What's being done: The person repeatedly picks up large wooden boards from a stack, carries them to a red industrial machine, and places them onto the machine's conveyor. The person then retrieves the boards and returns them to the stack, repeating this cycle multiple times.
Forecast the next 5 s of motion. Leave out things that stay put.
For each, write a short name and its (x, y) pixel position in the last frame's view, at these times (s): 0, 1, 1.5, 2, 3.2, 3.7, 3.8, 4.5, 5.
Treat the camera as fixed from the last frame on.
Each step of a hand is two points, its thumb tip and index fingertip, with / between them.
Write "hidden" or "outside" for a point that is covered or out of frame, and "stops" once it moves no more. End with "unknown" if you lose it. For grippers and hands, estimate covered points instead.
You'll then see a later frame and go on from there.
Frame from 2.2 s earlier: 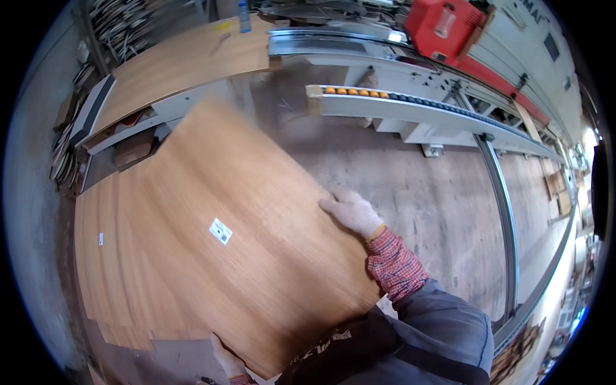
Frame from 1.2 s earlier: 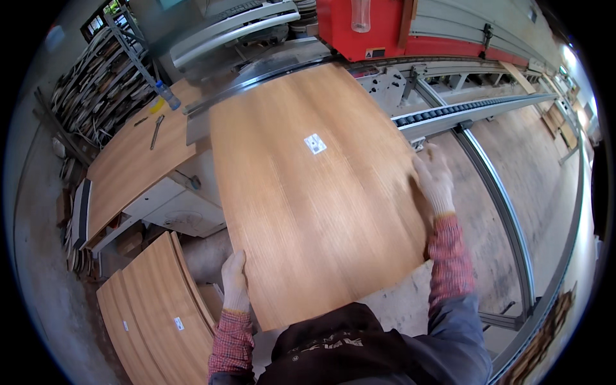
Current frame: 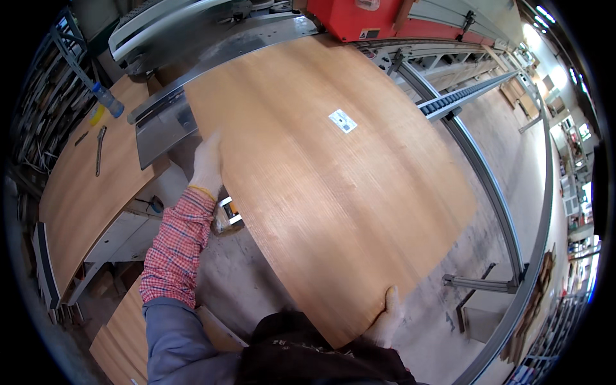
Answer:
large wooden board with white label: (327, 168) (389, 132) (419, 118) (444, 92) hidden hidden hidden hidden hidden
left hand: (220, 131)/(227, 133) (319, 82)/(319, 88) (358, 67)/(354, 74) (403, 163)/(400, 146) outside outside outside outside outside
right hand: (395, 287)/(390, 280) (466, 212)/(459, 206) (473, 192)/(469, 189) (462, 168)/(470, 160) outside outside outside outside outside/(234, 380)

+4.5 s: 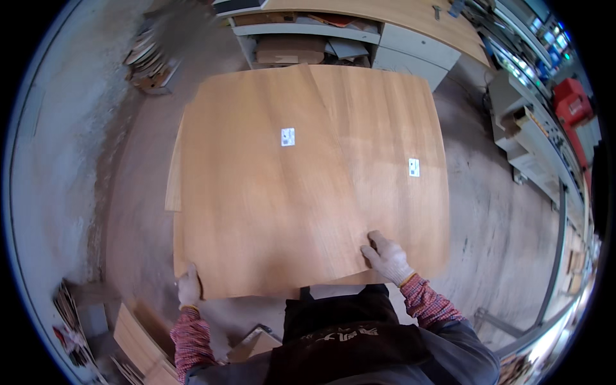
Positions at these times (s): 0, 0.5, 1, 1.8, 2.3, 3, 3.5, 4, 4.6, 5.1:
large wooden board with white label: (265, 183) (352, 252) (423, 250) (544, 158) (550, 151) (546, 144) (545, 144) (554, 159) (560, 173) (566, 176)
left hand: (192, 263)/(193, 274) (296, 356)/(303, 355) (346, 355)/(335, 352) (503, 180)/(493, 181) (512, 163)/(509, 166) (515, 117)/(513, 116) (518, 92)/(514, 96) (531, 106)/(527, 108) (548, 124)/(543, 128) (556, 152)/(557, 144)
right hand: (365, 247)/(370, 241) (421, 200)/(418, 211) (449, 190)/(445, 186) (550, 180)/(546, 182) (557, 192)/(560, 192) (532, 203)/(527, 202) (545, 211)/(538, 212) (555, 218)/(550, 217) (563, 226)/(560, 223) (564, 226)/(561, 221)

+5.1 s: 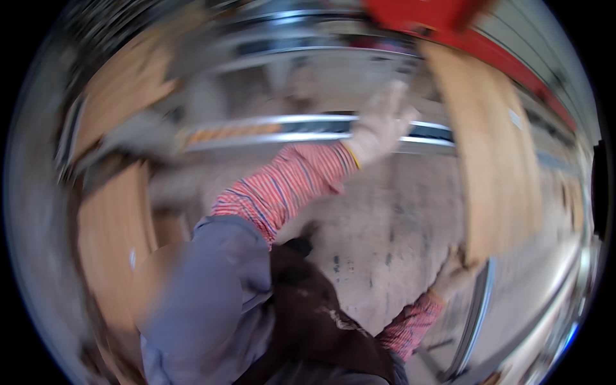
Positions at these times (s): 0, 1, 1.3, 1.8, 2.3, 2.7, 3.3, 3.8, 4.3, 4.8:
large wooden board with white label: (491, 144) hidden hidden hidden hidden (574, 179) stops
large wooden board with white label: (120, 236) (135, 267) (123, 271) (125, 273) (127, 283) (128, 283) (218, 230) (228, 194) (265, 157) (249, 137)
left hand: (402, 119)/(402, 100) (148, 308)/(145, 310) (133, 298)/(131, 300) (144, 308)/(146, 312) (160, 329)/(170, 327) (159, 331)/(167, 328) (173, 275)/(182, 272) (194, 241)/(209, 236) (187, 202)/(201, 202) (224, 58)/(236, 62)
right hand: (479, 261)/(475, 247) (205, 277)/(210, 277) (179, 267)/(186, 265) (199, 256)/(205, 258) (197, 249)/(209, 245) (212, 256)/(227, 245) (392, 213)/(396, 210) (413, 272)/(432, 260) (260, 269)/(269, 266) (269, 284)/(284, 278)

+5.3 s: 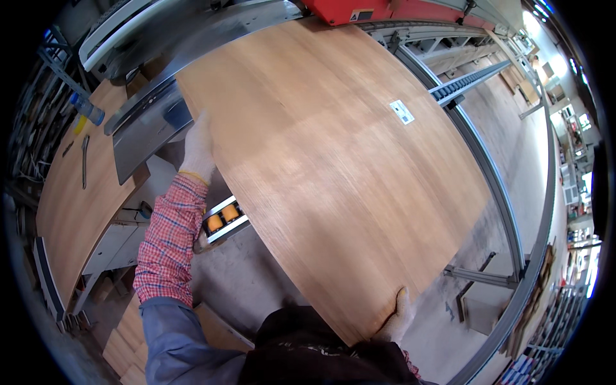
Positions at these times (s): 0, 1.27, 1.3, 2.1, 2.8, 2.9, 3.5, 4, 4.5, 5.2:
large wooden board with white label: (337, 164) (428, 108) (436, 110) (507, 58) stops
small wooden board with white label: (130, 337) (130, 337) (130, 337) (130, 337) (130, 337) (130, 337) (200, 301) (195, 298) (228, 309) (167, 298)
left hand: (209, 108)/(219, 110) (312, 42)/(316, 53) (319, 44)/(320, 56) (278, 364)/(269, 361) outside outside outside outside outside unknown
right hand: (405, 289)/(402, 282) (474, 178)/(466, 174) (478, 177)/(469, 173) (377, 241)/(363, 246) (331, 270)/(333, 276) (313, 280)/(315, 283) (243, 330)/(246, 318) (230, 323)/(237, 311) (242, 333)/(241, 325) (246, 326)/(252, 325)

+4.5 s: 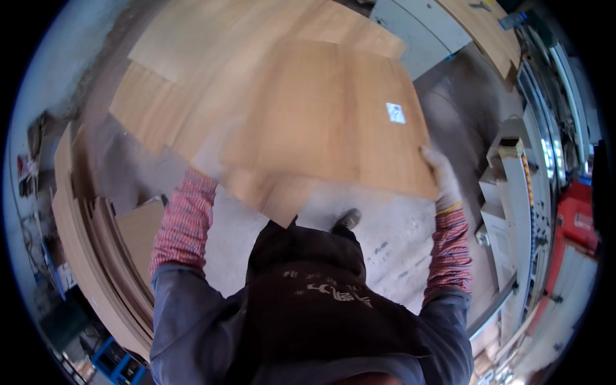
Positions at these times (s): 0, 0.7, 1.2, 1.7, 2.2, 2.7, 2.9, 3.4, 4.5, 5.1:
small wooden board with white label: (332, 116) (493, 172) (528, 189) (526, 187) (560, 201) (557, 191) (559, 196) (552, 210) (527, 233) hidden
left hand: (248, 118)/(261, 122) (401, 35)/(378, 74) (465, 141)/(451, 133) (494, 154)/(486, 147) (508, 164)/(501, 166) (527, 135)/(518, 136) (527, 141)/(518, 143) (528, 146)/(518, 147) (528, 205)/(532, 204) (397, 148)/(410, 172)
right hand: (423, 148)/(415, 145) (516, 175)/(508, 177) (523, 236)/(521, 222) (514, 246)/(515, 243) (516, 195)/(522, 198) (522, 194)/(527, 195) (524, 198)/(530, 200) (521, 206)/(526, 206) (516, 262)/(519, 263) (446, 251)/(443, 252)

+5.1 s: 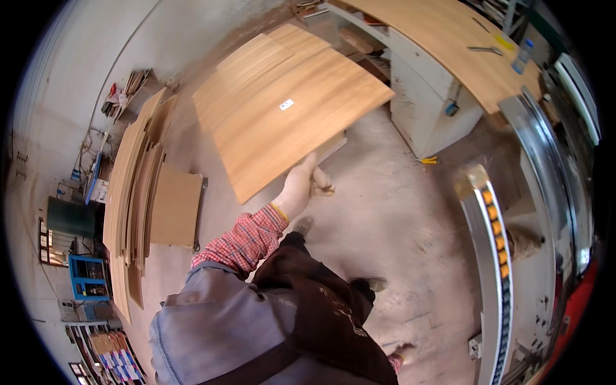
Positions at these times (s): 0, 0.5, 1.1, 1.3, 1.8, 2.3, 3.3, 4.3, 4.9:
small plain wooden board: (252, 58) (252, 58) (252, 58) (252, 58) (250, 66) (249, 74) (275, 150) (497, 197) (525, 226)
left hand: (309, 154)/(320, 179) (233, 137)/(239, 146) (208, 111)/(205, 113) (215, 89)/(213, 88) (227, 67)/(226, 68) (216, 75)/(216, 81) (212, 109)/(222, 113) (421, 118)/(416, 129) (457, 139)/(443, 137)
right hand: (411, 336)/(407, 336) (376, 245)/(378, 246) (272, 148)/(272, 148) (256, 134)/(260, 134) (246, 101)/(254, 106) (262, 98)/(264, 108) (271, 243)/(285, 245) (489, 313)/(482, 312) (455, 237)/(492, 238)

